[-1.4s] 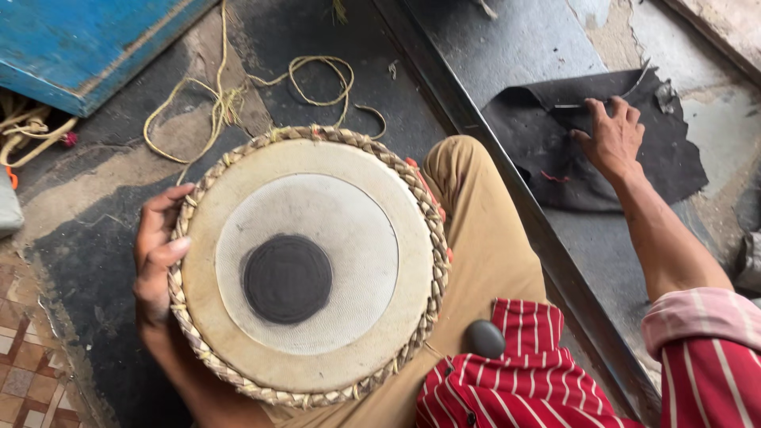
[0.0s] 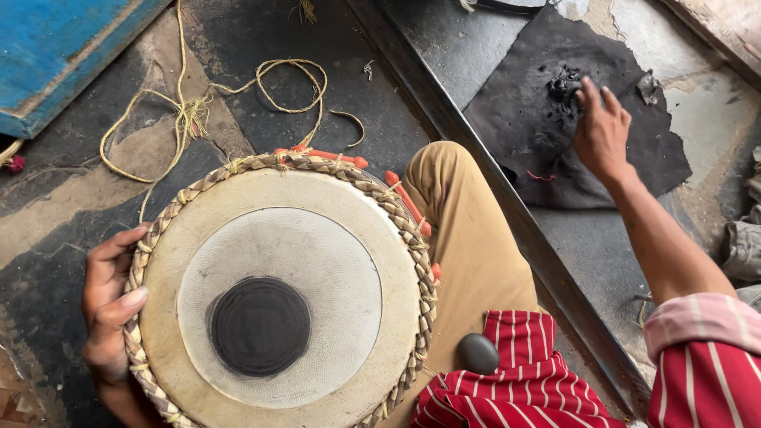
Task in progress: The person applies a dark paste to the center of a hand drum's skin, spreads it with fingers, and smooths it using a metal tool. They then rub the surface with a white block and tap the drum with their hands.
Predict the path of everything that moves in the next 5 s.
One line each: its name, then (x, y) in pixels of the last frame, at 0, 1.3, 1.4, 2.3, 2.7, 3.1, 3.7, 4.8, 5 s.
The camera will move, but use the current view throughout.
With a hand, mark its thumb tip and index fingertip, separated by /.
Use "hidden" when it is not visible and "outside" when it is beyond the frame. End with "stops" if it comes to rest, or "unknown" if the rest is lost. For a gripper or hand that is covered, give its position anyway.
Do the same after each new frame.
hand drum with braided rim: (279, 302) (278, 291) (281, 288) (276, 295) (279, 286) (283, 282) (284, 291) (279, 292) (284, 284)
left hand: (138, 298)/(136, 226) (145, 282)/(142, 223) (149, 281)/(141, 219) (144, 290)/(138, 230) (149, 283)/(144, 223) (149, 282)/(150, 214) (152, 289)/(147, 229) (152, 285)/(146, 225) (152, 276)/(148, 220)
right hand: (587, 109)/(588, 76) (571, 121)/(559, 107) (578, 118)/(565, 105) (558, 109)/(550, 92) (575, 113)/(566, 100) (578, 90)/(580, 59) (582, 109)/(570, 96) (575, 116)/(568, 108) (590, 96)/(590, 74)

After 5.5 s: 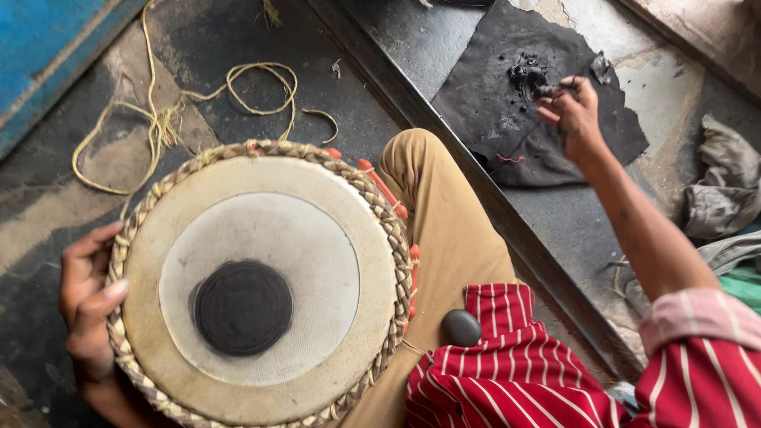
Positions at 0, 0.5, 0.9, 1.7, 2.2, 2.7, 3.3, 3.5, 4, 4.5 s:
hand drum with braided rim: (259, 285) (308, 258) (284, 272) (276, 290) (274, 290) (273, 291) (276, 289) (286, 284) (275, 270) (267, 274)
left hand: (123, 286)/(117, 222) (226, 244)/(161, 202) (190, 254)/(144, 204) (180, 275)/(133, 232) (170, 272)/(127, 232) (168, 275)/(122, 237) (173, 260)/(135, 224) (180, 259)/(143, 214) (201, 245)/(137, 210) (210, 243)/(140, 212)
right hand: (553, 92)/(561, 72) (476, 181)/(448, 169) (553, 96)/(561, 64) (538, 92)/(540, 70) (566, 82)/(562, 64) (549, 95)/(541, 79) (568, 87)/(579, 68) (566, 119)/(581, 96) (393, 289)/(346, 288) (440, 312)/(416, 313)

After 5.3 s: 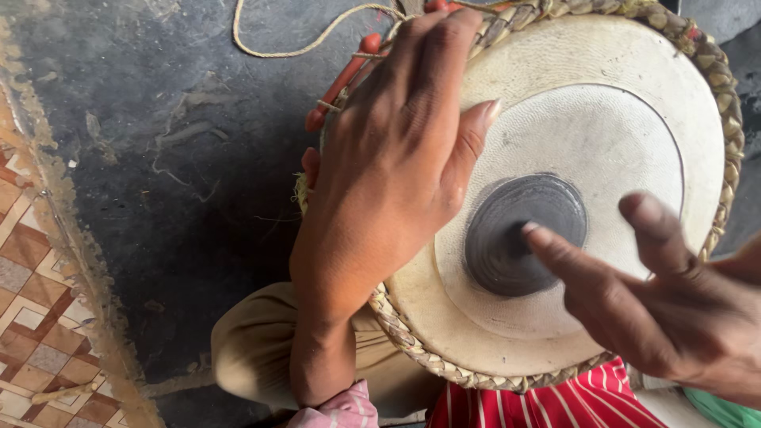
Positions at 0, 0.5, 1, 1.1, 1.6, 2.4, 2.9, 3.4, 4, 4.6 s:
left hand: (490, 108)/(470, 24) (490, 103)/(461, 33) (488, 110)/(464, 38) (488, 107)/(464, 32) (486, 105)/(459, 36) (479, 105)/(459, 38) (499, 93)/(470, 15) (486, 108)/(464, 27) (487, 99)/(467, 27) (492, 96)/(467, 35)
right hand: (606, 272)/(586, 258) (593, 277)/(561, 247) (575, 274)/(549, 247) (564, 288)/(537, 256) (575, 279)/(543, 250) (587, 278)/(558, 253) (594, 272)/(576, 236) (602, 266)/(574, 231) (584, 277)/(560, 253) (568, 276)/(546, 260)

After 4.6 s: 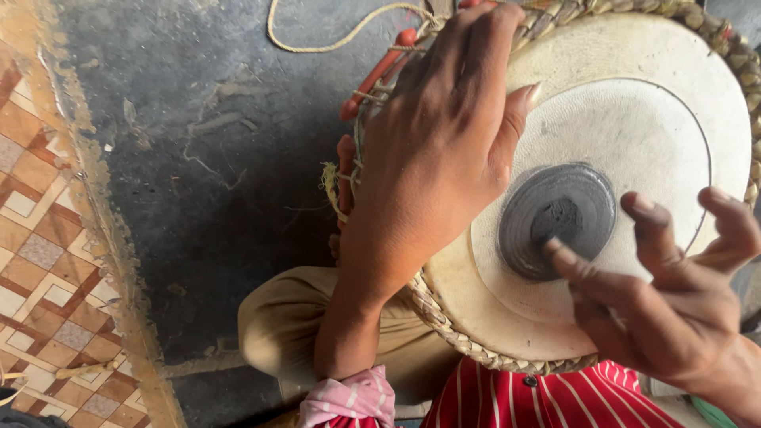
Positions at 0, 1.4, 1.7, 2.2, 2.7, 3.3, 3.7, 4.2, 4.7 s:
hand drum with braided rim: (583, 189) (585, 207) (570, 193) (558, 199) (556, 194) (550, 186) (554, 190) stops
left hand: (524, 88)/(505, 25) (479, 116)/(417, 48) (524, 133)/(471, 28) (523, 126)/(488, 26) (518, 113)/(484, 20) (507, 99)/(476, 7) (512, 98)/(482, 2) (513, 100)/outside (513, 101)/(491, 1)
right hand: (588, 270)/(567, 253) (675, 209)/(680, 179) (631, 273)/(609, 264) (575, 288)/(549, 257) (583, 283)/(554, 266) (567, 275)/(546, 252) (587, 270)/(567, 248) (580, 263)/(569, 235) (581, 255)/(572, 219)

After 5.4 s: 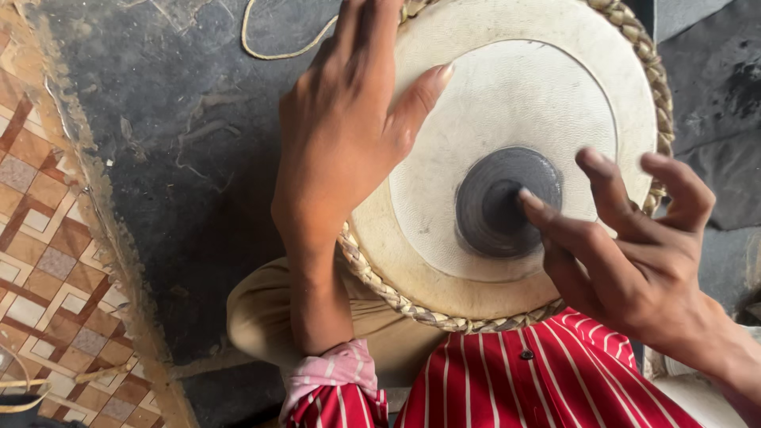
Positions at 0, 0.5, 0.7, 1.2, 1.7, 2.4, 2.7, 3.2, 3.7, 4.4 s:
left hand: (445, 70)/outside (444, 72)/outside (448, 71)/outside (339, 45)/(278, 37) (443, 100)/outside (448, 87)/outside (449, 90)/outside (450, 82)/outside (447, 71)/outside (431, 73)/outside
right hand: (553, 236)/(535, 201) (550, 225)/(525, 190) (597, 239)/(585, 197) (637, 106)/(649, 36) (565, 240)/(539, 212) (558, 228)/(533, 205) (570, 211)/(552, 178) (551, 210)/(536, 180) (543, 208)/(523, 180) (527, 204)/(516, 173)

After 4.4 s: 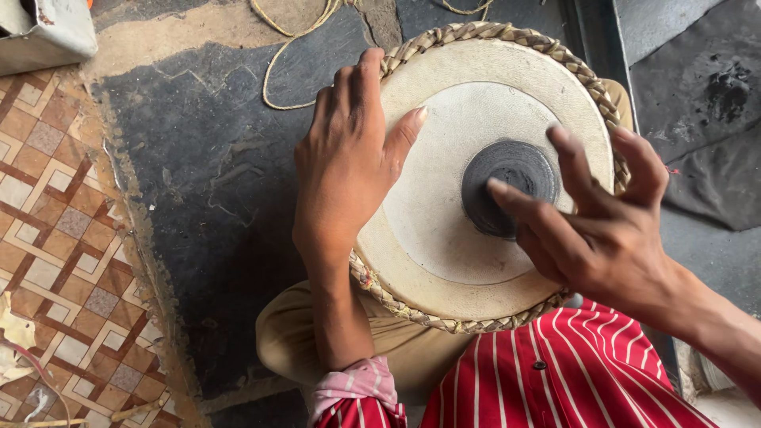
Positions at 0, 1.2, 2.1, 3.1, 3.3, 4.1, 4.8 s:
hand drum with braided rim: (482, 178) (478, 181) (477, 182) (471, 182) (485, 189) (484, 193) (487, 196)
left hand: (422, 114)/(374, 51) (420, 117)/(370, 53) (420, 118)/(371, 54) (385, 145)/(323, 107) (348, 184)/(314, 200) (424, 112)/(384, 59) (416, 112)/(378, 67)
right hand: (521, 218)/(505, 191) (518, 225)/(499, 193) (523, 214)/(513, 177) (616, 160)/(607, 125) (588, 79)/(592, 40) (522, 214)/(500, 170) (517, 213)/(494, 173)

